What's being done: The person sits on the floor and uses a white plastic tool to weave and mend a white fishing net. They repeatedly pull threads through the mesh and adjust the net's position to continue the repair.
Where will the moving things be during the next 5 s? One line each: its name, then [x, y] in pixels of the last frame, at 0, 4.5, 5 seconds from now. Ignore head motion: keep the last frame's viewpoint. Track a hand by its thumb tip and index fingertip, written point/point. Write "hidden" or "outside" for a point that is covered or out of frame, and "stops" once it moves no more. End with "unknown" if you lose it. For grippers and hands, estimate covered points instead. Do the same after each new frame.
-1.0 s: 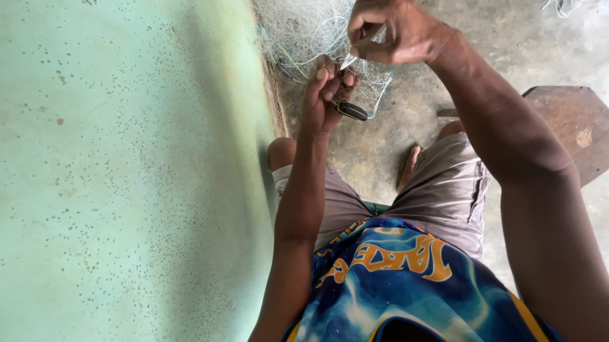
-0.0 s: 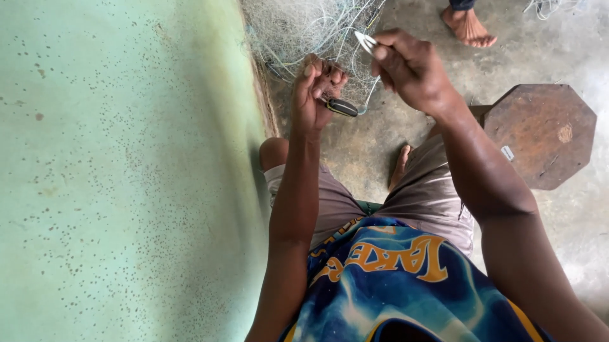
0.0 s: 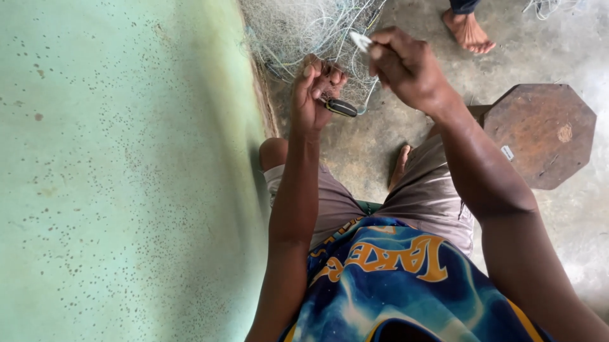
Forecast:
white plastic netting needle: [364, 43] hidden [458, 56]
white fishing net with floats: [306, 36] [305, 45] [320, 37]
left hand: [312, 69]/[316, 80] [319, 68]/[320, 74] [312, 67]/[317, 54]

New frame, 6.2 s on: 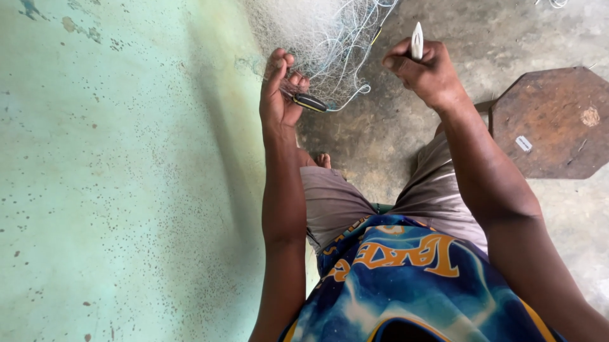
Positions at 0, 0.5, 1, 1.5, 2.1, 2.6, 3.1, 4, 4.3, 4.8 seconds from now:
white plastic netting needle: [417, 44] [401, 57] [375, 76] [322, 68] [323, 70] [326, 61] [353, 51] [349, 129] [329, 117] [329, 117]
white fishing net with floats: [319, 40] [315, 52] [316, 54] [311, 44] [303, 48] [299, 49] [303, 64] [335, 66] [337, 76] [359, 49]
left hand: [285, 63]/[282, 53] [289, 76]/[284, 69] [293, 77]/[285, 71] [296, 77]/[289, 71] [293, 79]/[288, 74] [296, 76]/[285, 67] [289, 78]/[279, 71] [289, 62]/[275, 54] [277, 65]/[262, 58] [265, 77]/[250, 75]
right hand: [386, 61]/[387, 67] [373, 73]/[376, 81] [350, 97]/[346, 95] [302, 67]/[302, 69] [299, 67]/[298, 69] [301, 65]/[304, 69] [338, 64]/[336, 70] [347, 140]/[347, 128] [371, 163]/[375, 158] [465, 127]/[456, 117]

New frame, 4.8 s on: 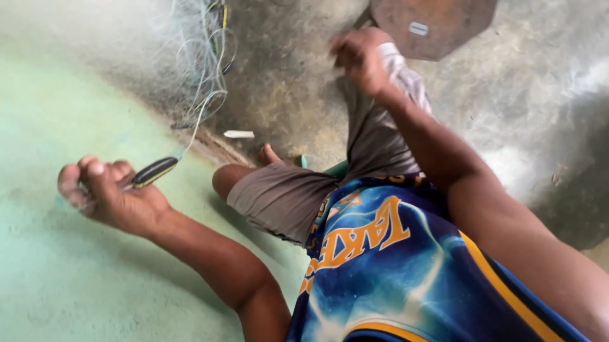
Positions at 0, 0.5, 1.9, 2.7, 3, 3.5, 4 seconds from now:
white fishing net with floats: [176, 62] [168, 38] [96, 117] [84, 126] [82, 132] [86, 137] [84, 144]
small razor blade: hidden hidden [131, 100] [110, 137] [108, 144] [108, 129] [111, 133]
left hand: [97, 159]/[77, 170] [93, 158]/[79, 168] [112, 149]/[92, 149] [114, 149]/[99, 147] [114, 153]/[97, 150] [122, 151]/[99, 148] [122, 152]/[101, 150]
right hand: [350, 56]/[334, 53] [400, 63]/[428, 18] [143, 106]/[127, 101] [117, 143]/[114, 142] [116, 149]/[113, 146] [110, 134]/[122, 135] [110, 135]/[129, 135]

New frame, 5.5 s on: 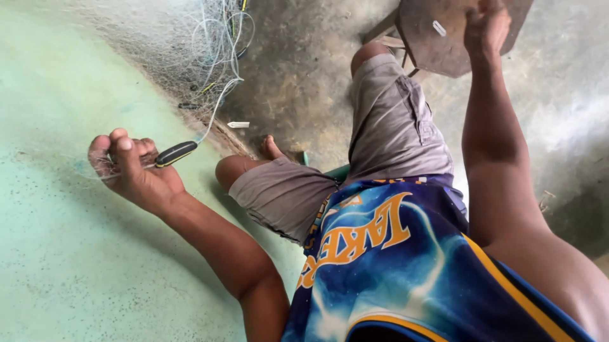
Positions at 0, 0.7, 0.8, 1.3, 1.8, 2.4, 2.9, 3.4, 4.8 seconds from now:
white plastic netting needle: [239, 124] [239, 124] [239, 124] hidden hidden hidden [268, 100] [304, 77] [232, 28]
white fishing net with floats: [181, 52] [165, 74] [154, 57] outside outside [173, 57] [167, 67] [154, 90] [72, 16]
low green stool: [338, 173] [332, 175] [323, 170] [299, 140] hidden hidden hidden hidden hidden
left hand: [125, 137]/[108, 144] [150, 121]/[125, 121] [152, 115]/[131, 111] [150, 91]/[147, 77] [128, 94]/[116, 64] [133, 140]/[115, 114] [109, 148]/[93, 128] [118, 146]/[103, 132] [122, 134]/[126, 130]
right hand: [471, 8]/[476, 10] [331, 176]/[340, 174] [323, 179]/[340, 178] [285, 159]/[297, 161] [304, 120]/[294, 120] [248, 102]/[248, 85] [260, 100]/[260, 103] [299, 67]/[285, 66] [268, 39]/[240, 36]

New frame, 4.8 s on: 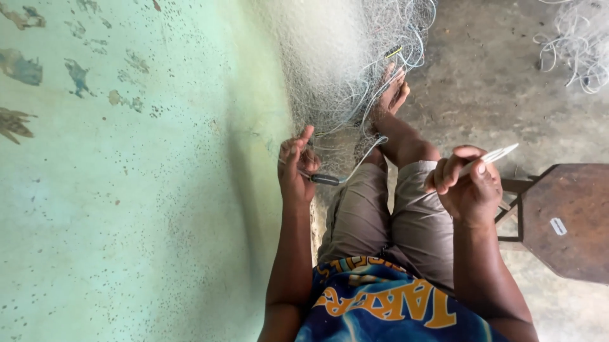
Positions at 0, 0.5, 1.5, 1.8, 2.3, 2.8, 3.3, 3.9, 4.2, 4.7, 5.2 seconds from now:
white plastic netting needle: [489, 159] [504, 144] [380, 104] [408, 105] [397, 109] [377, 107] [331, 138] [323, 135] [321, 134] [310, 128] [315, 116]
white fishing net with floats: [338, 66] [332, 99] [331, 83] [329, 82] [322, 100] [324, 101] [331, 92] [333, 95] [335, 91] [332, 86] [331, 87]
left hand: [298, 147]/[302, 146] [325, 137]/[332, 137] [323, 133]/[326, 133] [318, 127]/[323, 128] [307, 135]/[322, 132] [309, 148]/[318, 137] [305, 152]/[308, 152] [313, 154]/[316, 127] [314, 152]/[317, 123] [314, 152]/[310, 123] [314, 156]/[322, 147]
right hand: [480, 167]/[457, 151] [499, 149]/[480, 134] [368, 115]/[361, 115] [392, 118]/[391, 117] [379, 123]/[379, 121] [357, 120]/[353, 114] [340, 149]/[338, 136] [317, 147]/[314, 141] [325, 145]/[321, 136] [316, 138]/[316, 129] [308, 128]/[310, 113]

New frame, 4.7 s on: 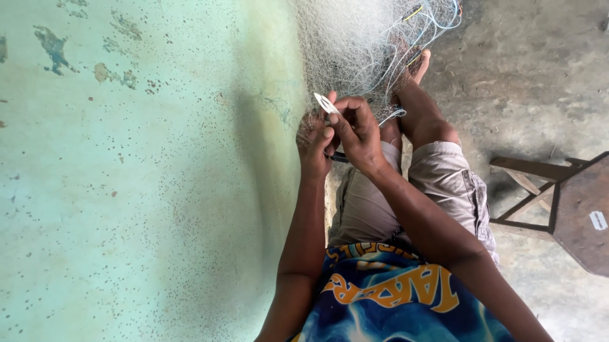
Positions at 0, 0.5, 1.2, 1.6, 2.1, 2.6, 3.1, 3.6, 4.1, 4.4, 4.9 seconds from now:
white plastic netting needle: [327, 105] [333, 91] [499, 104] [470, 101] [392, 143] [338, 170] [352, 115] [344, 117] [335, 118] [334, 113] [421, 79]
white fishing net with floats: [354, 52] [353, 52] [333, 77] [339, 76] [341, 78] [340, 80] [340, 75] [341, 70] [340, 65] [337, 63] [335, 76]
left hand: [330, 131]/[327, 96] [330, 132]/[338, 122] [315, 123]/[324, 114] [323, 124]/[331, 119] [329, 128]/[317, 130] [331, 130]/[317, 120] [331, 124]/[317, 118] [335, 123]/[323, 115] [335, 120]/[330, 119] [339, 120]/[337, 125] [332, 115]/[323, 108]
right hand: [333, 116]/[333, 105] [324, 105]/[327, 86] [494, 107]/[474, 109] [456, 113]/[445, 112] [374, 152]/[375, 147] [345, 170]/[332, 153] [361, 118]/[354, 108] [347, 117]/[343, 112] [335, 114]/[340, 121] [330, 126]/[333, 95] [393, 104]/[394, 93]

